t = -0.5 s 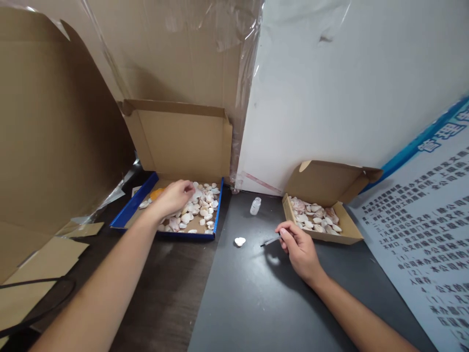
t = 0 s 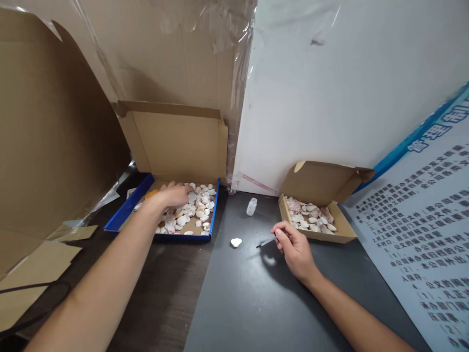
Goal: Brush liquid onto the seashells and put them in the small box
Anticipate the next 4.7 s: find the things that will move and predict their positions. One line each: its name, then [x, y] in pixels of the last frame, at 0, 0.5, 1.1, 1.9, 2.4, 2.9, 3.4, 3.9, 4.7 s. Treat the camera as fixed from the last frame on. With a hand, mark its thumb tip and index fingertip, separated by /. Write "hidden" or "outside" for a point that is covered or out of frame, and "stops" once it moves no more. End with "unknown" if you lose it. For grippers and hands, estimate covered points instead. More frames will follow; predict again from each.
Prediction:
thin small brush: [268, 241] [268, 239] [269, 241] [268, 243] [280, 241] [271, 238] [270, 247] [271, 246] [273, 243]
left hand: [181, 201]/[194, 193] [182, 203]/[190, 197] [171, 197]/[175, 201] [179, 202]/[175, 203] [258, 234]/[249, 237] [262, 245]/[255, 246] stops
right hand: [275, 229]/[272, 234] [277, 228]/[273, 234] [276, 229]/[272, 235] [276, 230]/[271, 237] [291, 233]/[282, 236] [281, 236]/[274, 239] [278, 241]/[272, 245] stops

